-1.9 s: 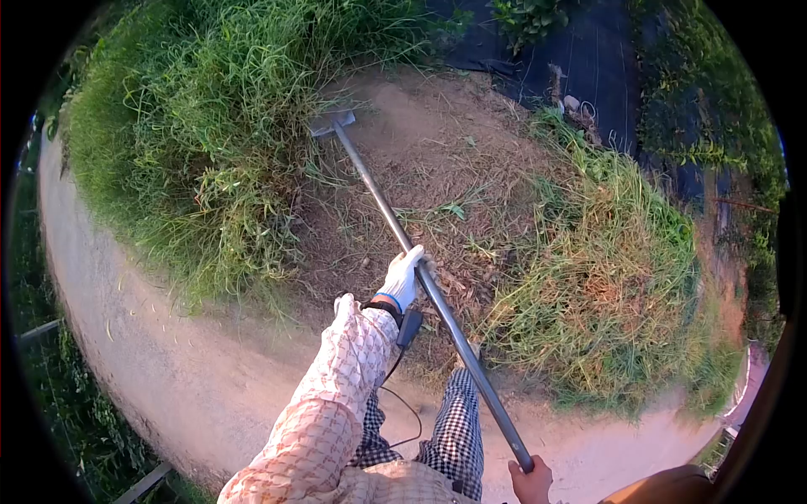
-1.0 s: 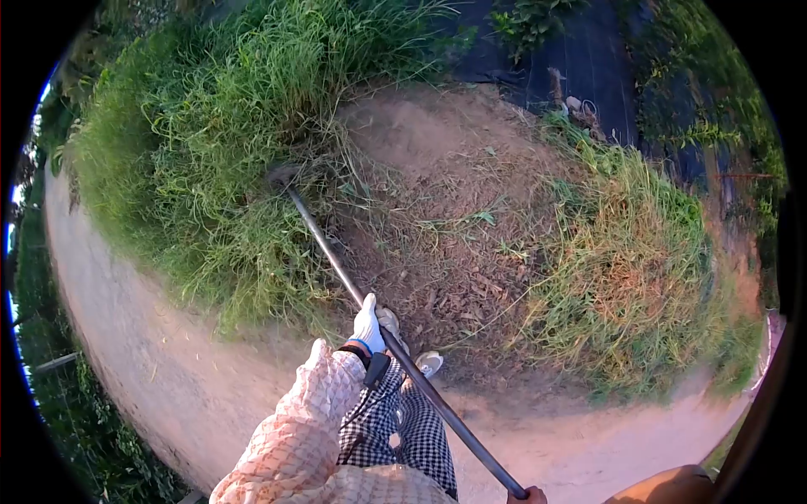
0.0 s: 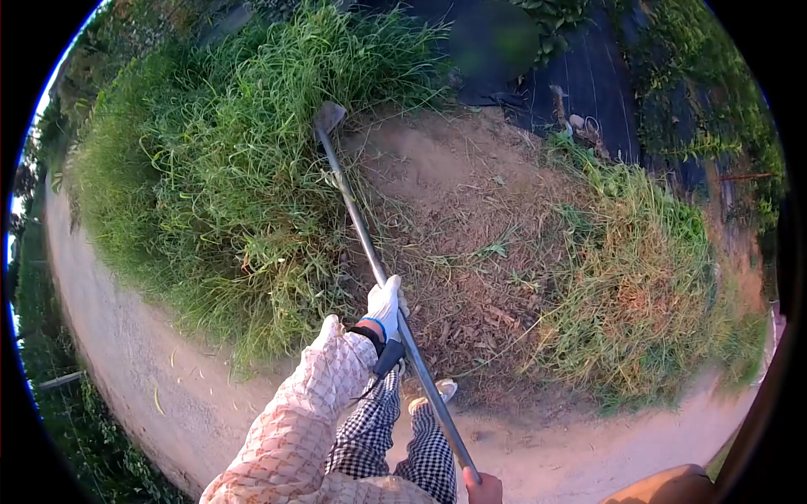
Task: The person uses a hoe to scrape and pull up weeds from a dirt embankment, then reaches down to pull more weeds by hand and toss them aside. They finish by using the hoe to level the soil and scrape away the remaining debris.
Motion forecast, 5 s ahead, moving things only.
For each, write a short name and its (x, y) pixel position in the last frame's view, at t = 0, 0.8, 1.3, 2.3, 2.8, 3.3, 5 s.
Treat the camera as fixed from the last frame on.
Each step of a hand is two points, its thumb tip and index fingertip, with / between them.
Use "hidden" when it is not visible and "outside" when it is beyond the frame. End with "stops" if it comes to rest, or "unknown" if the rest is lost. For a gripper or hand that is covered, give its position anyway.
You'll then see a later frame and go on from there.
long-handled metal hoe: (382, 280) (368, 262) (382, 269) (409, 282) (511, 352) hidden hidden
left hand: (397, 276)/(395, 288) (390, 259)/(390, 273) unknown

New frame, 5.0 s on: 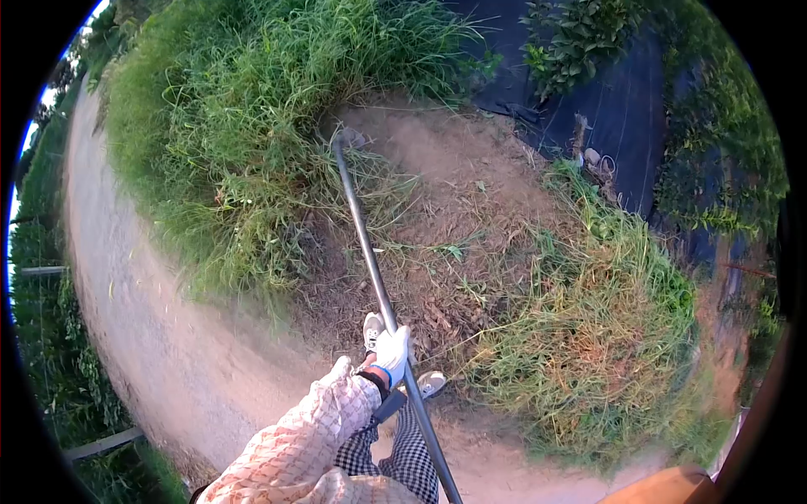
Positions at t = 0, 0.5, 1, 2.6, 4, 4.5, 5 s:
long-handled metal hoe: hidden (399, 302) (385, 303) (397, 327) hidden (390, 339) (388, 344)

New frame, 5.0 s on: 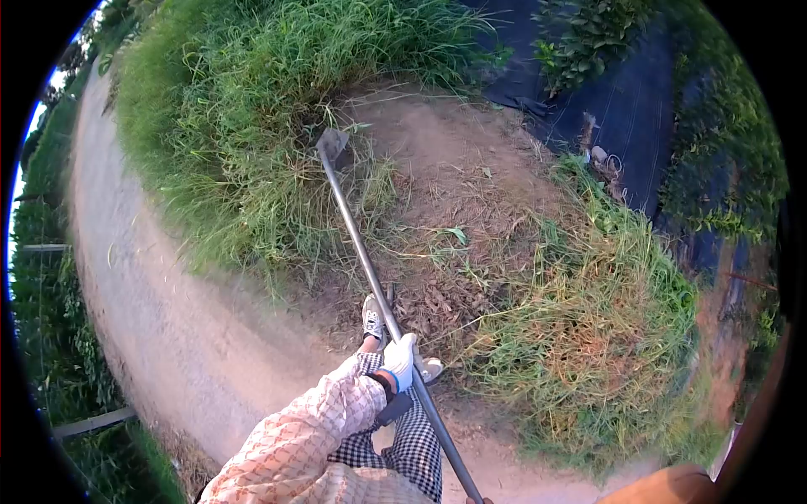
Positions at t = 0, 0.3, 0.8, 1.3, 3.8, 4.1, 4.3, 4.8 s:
long-handled metal hoe: (387, 315) (348, 258) (347, 261) hidden hidden (414, 389) (345, 355) (294, 270)
left hand: (414, 336)/(414, 344) (365, 262)/(364, 272) (365, 265)/(362, 274) unknown
right hand: (469, 503)/outside (428, 460)/(436, 462) (432, 459)/(435, 459) unknown

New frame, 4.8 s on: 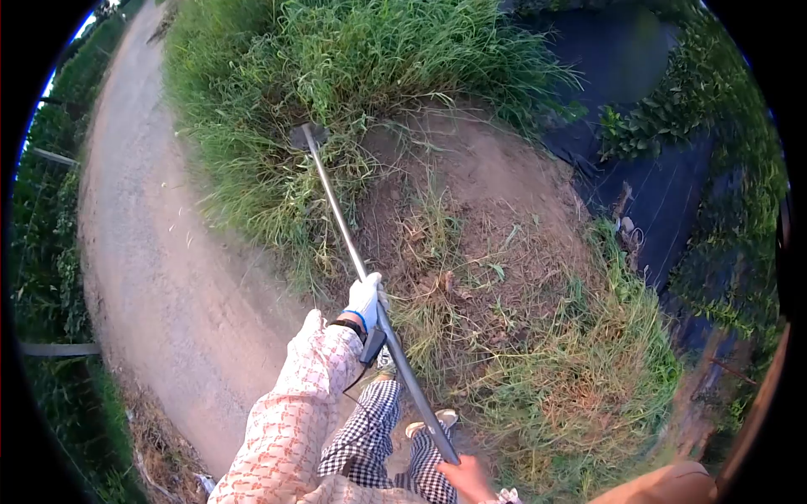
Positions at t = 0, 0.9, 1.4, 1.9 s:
long-handled metal hoe: (363, 275) (379, 286) (400, 319) (419, 348)
left hand: (380, 278)/(377, 285) (396, 292)/(392, 301) unknown
right hand: (440, 466)/(440, 469) (459, 475)/(460, 480) unknown

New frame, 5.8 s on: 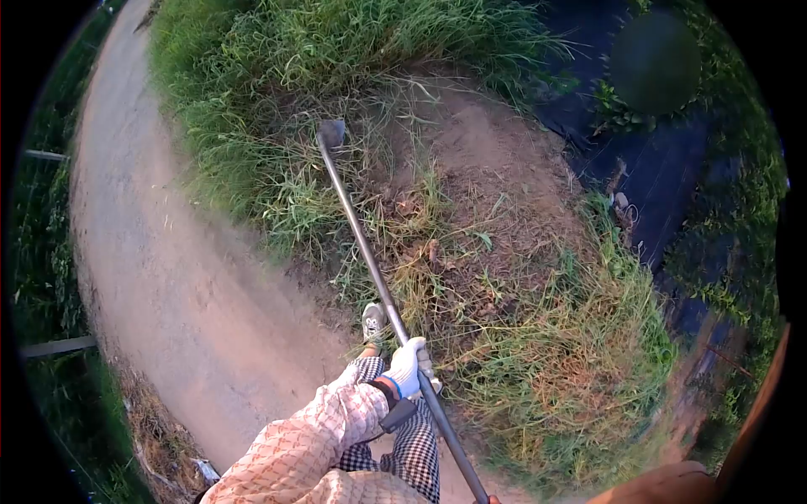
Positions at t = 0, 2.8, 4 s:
long-handled metal hoe: (391, 310) (376, 342) (326, 277)
left hand: (424, 341)/(415, 352) (406, 350)/(404, 359) (354, 293)/(351, 300)
right hand: outside (479, 497)/(484, 497) (443, 464)/(450, 462)

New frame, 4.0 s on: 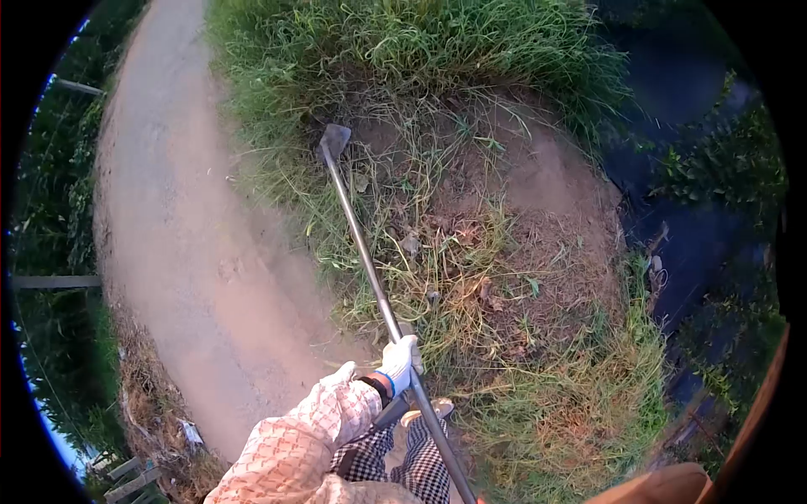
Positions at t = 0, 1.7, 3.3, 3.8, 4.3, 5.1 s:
long-handled metal hoe: (386, 310) (428, 384) hidden (353, 321) (373, 339) (343, 266)
left hand: (414, 334)/(410, 341) (459, 413)/(457, 419) unknown
right hand: (460, 501)/(464, 498) outside unknown

